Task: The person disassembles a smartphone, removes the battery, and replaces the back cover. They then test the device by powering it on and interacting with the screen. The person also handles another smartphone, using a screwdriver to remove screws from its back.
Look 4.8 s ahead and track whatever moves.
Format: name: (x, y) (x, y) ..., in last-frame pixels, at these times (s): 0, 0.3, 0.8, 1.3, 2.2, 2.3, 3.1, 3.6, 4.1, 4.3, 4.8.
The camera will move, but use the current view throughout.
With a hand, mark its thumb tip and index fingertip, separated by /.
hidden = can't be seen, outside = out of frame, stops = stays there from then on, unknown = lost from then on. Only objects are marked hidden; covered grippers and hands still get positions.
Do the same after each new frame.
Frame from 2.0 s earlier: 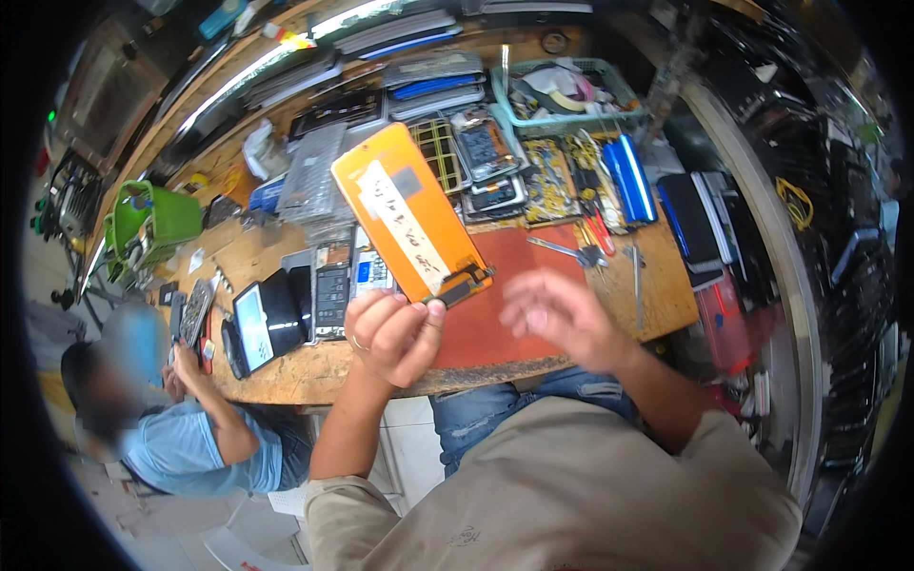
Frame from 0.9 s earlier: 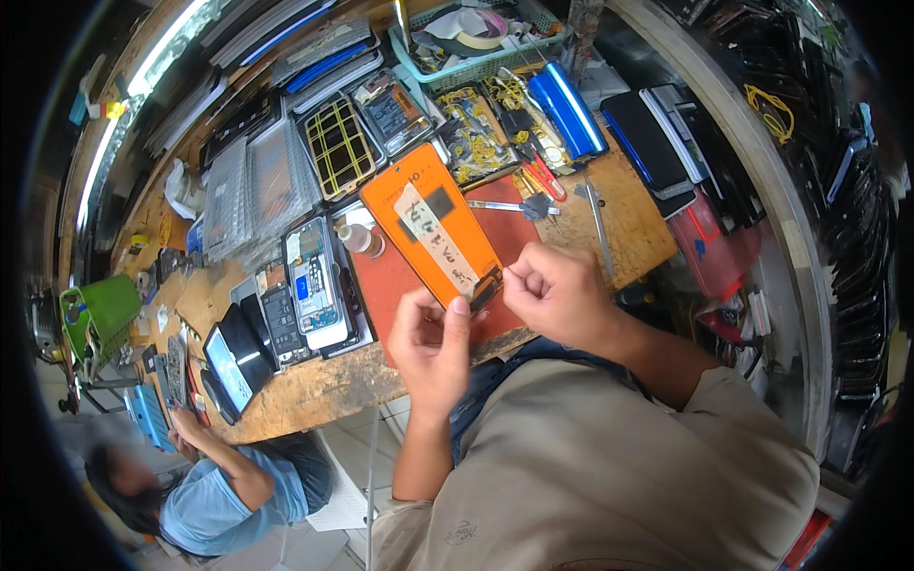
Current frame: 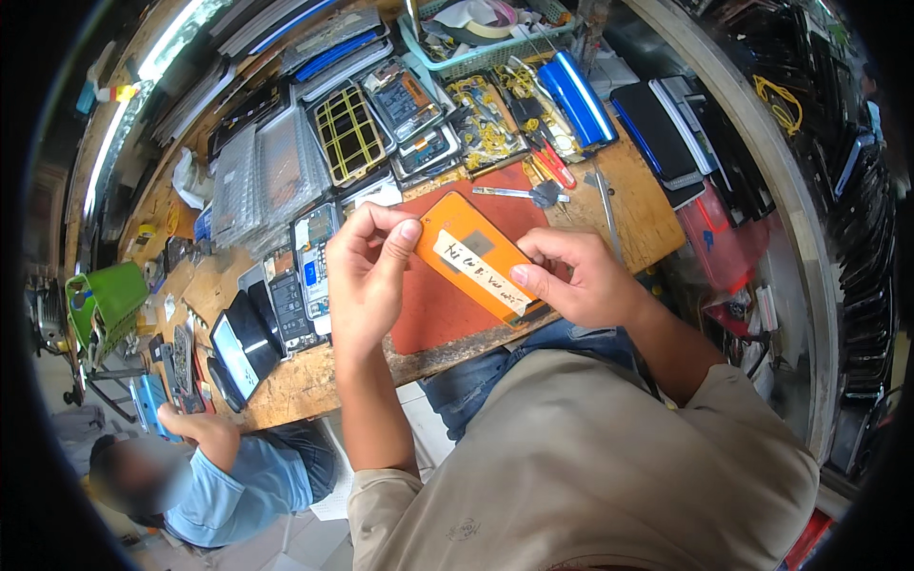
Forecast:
phone display panel with orange back: (478, 257) (499, 254) (507, 271) (504, 249) (492, 235) (487, 238) (449, 247) (450, 249) (457, 266) (469, 290) (475, 293)
left hand: (412, 221)/(409, 230) (365, 201)/(370, 226) (424, 238)/(415, 248) (359, 244)/(377, 268) (411, 255)/(416, 257) (457, 263)/(456, 259) (439, 274)/(449, 285) (436, 278)/(446, 284) (478, 297)/(478, 284) (500, 311)/(504, 296) (506, 312)/(510, 294)
right hand: (518, 274)/(519, 273) (529, 263)/(532, 269) (533, 266)/(529, 271) (524, 244)/(515, 252) (518, 236)/(500, 234) (514, 236)/(497, 236) (552, 211)/(538, 209) (544, 225)/(527, 235) (534, 238)/(521, 253) stops

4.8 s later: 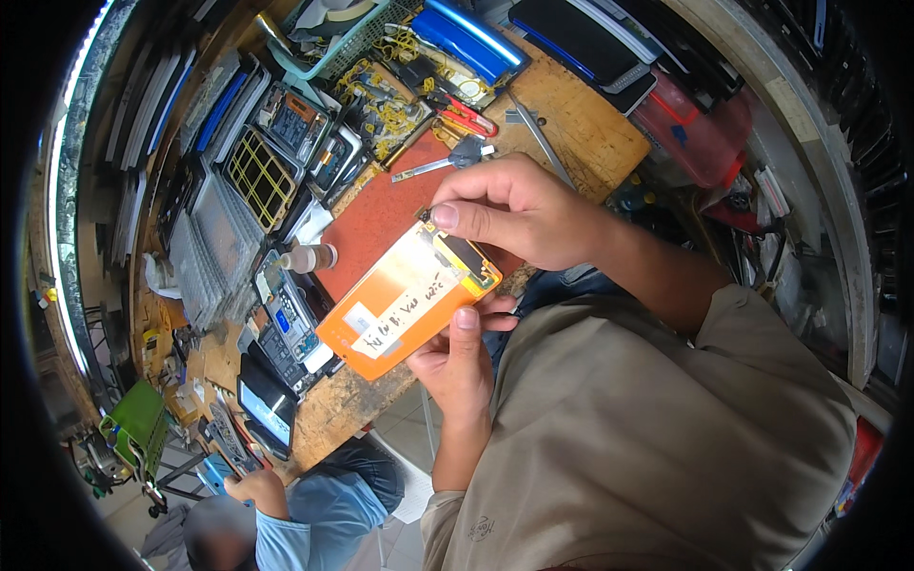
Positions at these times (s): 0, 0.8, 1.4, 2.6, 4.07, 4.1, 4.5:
phone display panel with orange back: (410, 300) (414, 305) (416, 297) (395, 229) (403, 240) (404, 238) (399, 210)
left hand: (454, 304)/(458, 280) (477, 312)/(479, 296) (470, 313)/(480, 296) (339, 332)/(384, 308) (411, 290)/(412, 268) (413, 289)/(413, 264) (432, 282)/(398, 251)
right hand: (437, 219)/(436, 240) (440, 213)/(447, 249) (443, 208)/(451, 247) (466, 203)/(459, 202) (486, 223)/(480, 249) (484, 223)/(479, 247) (480, 212)/(474, 231)

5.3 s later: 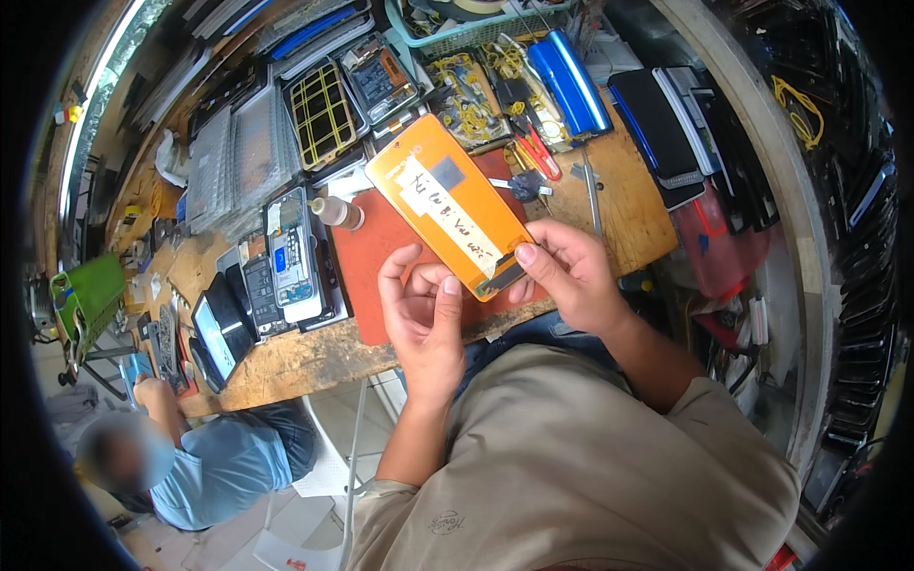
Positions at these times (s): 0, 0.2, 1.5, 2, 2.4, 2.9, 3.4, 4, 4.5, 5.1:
phone display panel with orange back: (450, 208) (469, 183) (459, 228) (459, 228) (459, 228) (474, 225) (467, 246) (468, 260) (486, 253) (418, 269)
open smartphone chassis with exposed battery: (380, 79) (380, 79) (395, 62) (395, 59) (428, 273) (420, 315) stops
left hand: (452, 278)/(414, 244) (386, 289)/(355, 266) (344, 330)/(340, 322) (339, 328)/(336, 321) (403, 324)/(396, 294) (415, 350)/(381, 332) (490, 345)/(477, 304) (481, 352)/(467, 312) (496, 345)/(480, 304) (469, 351)/(461, 326)
right hand: (520, 247)/(504, 252) (529, 234)/(512, 238) (413, 65)/(434, 57) (417, 39)/(424, 50) (479, 258)/(470, 252) (517, 258)/(529, 198) (526, 272)/(524, 248) (515, 290)/(514, 235) (537, 272)/(533, 248) (471, 272)/(465, 257)

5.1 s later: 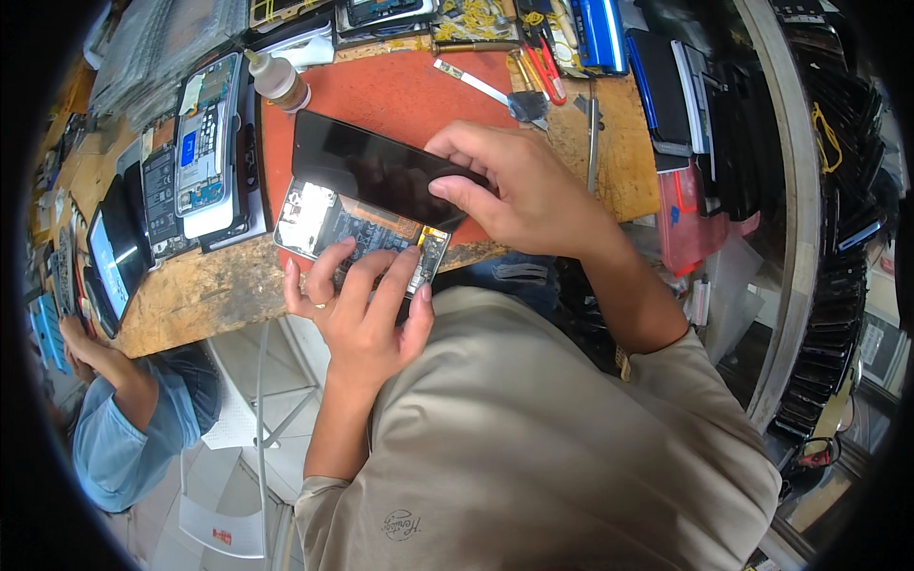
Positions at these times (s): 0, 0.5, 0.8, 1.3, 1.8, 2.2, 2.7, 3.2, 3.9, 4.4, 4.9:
left hand: (418, 288)/(412, 255) (438, 282)/(432, 242) (444, 283)/(441, 243) (440, 286)/(419, 247) (440, 285)/(428, 244) (443, 288)/(436, 244) (447, 285)/(440, 242) (445, 288)/(437, 245) (440, 291)/(422, 249) (445, 289)/(432, 244) (437, 296)/(427, 245)
right hand: (444, 187)/(439, 166) (436, 184)/(429, 161) (444, 176)/(435, 158) (444, 175)/(432, 157) (441, 189)/(436, 163) (444, 186)/(437, 161) (450, 174)/(441, 154) (445, 176)/(436, 154) (438, 191)/(431, 166) (439, 190)/(432, 160) (473, 244)/(462, 218)

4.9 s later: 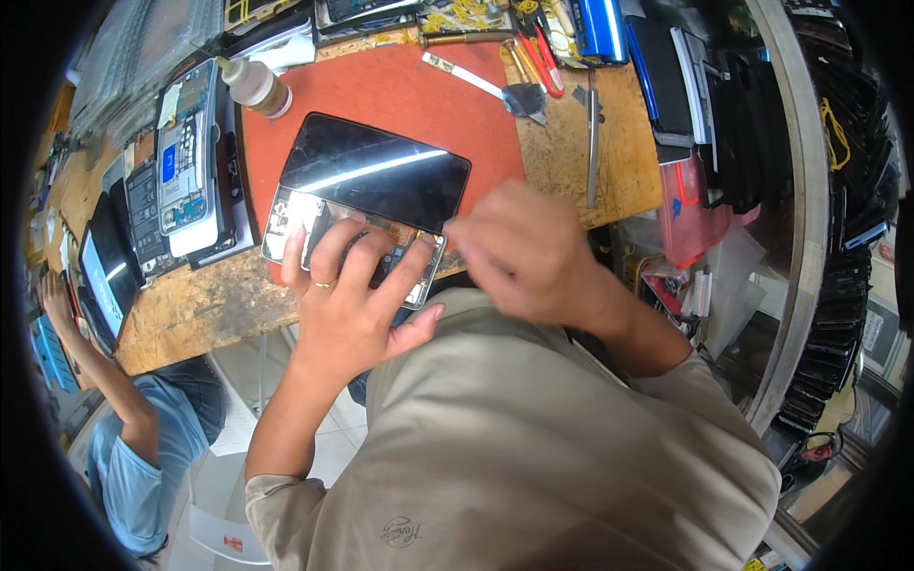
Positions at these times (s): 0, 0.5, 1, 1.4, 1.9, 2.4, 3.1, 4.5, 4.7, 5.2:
left hand: (435, 302)/(422, 249) (421, 302)/(409, 250) (417, 306)/(410, 253) (413, 305)/(410, 256) (320, 292)/(313, 276) (320, 264)/(313, 233) (271, 282)/(265, 264) (337, 269)/(274, 214) stops
right hand: (470, 248)/(459, 222) (464, 270)/(445, 248) (463, 270)/(444, 248) (463, 281)/(449, 249) (460, 275)/(444, 249) (469, 270)/(447, 247) (425, 318)/(402, 278) (398, 300)/(329, 227) (394, 298)/(321, 229) (376, 294)/(325, 228)

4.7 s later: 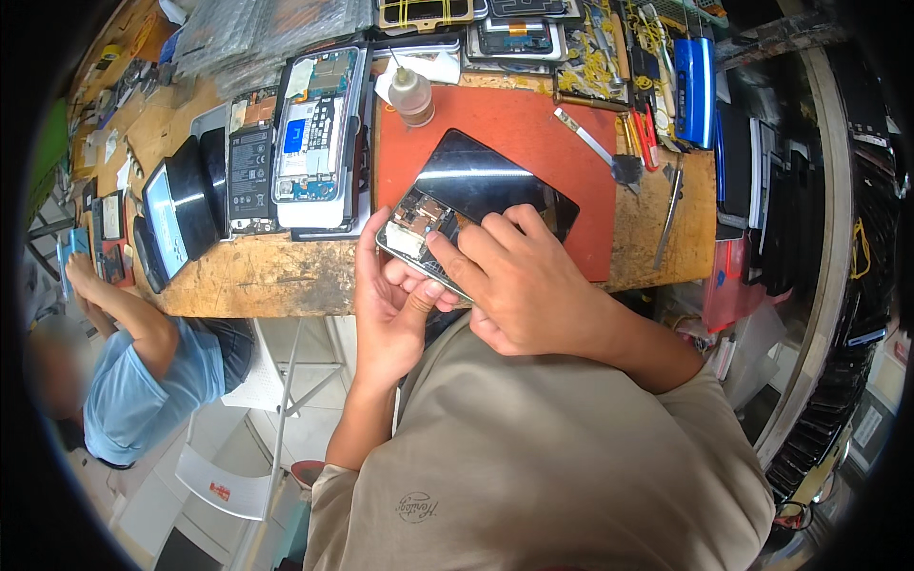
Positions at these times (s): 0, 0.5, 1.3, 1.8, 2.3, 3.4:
left hand: (442, 276)/(385, 212) (440, 275)/(385, 212) (437, 276)/(380, 211) (435, 276)/(375, 211) (433, 274)/(374, 211) (420, 285)/(362, 228)
right hand: (483, 309)/(439, 238) (470, 303)/(442, 238) (461, 300)/(452, 262) (454, 302)/(449, 262) (453, 300)/(452, 263) (513, 281)/(507, 236)

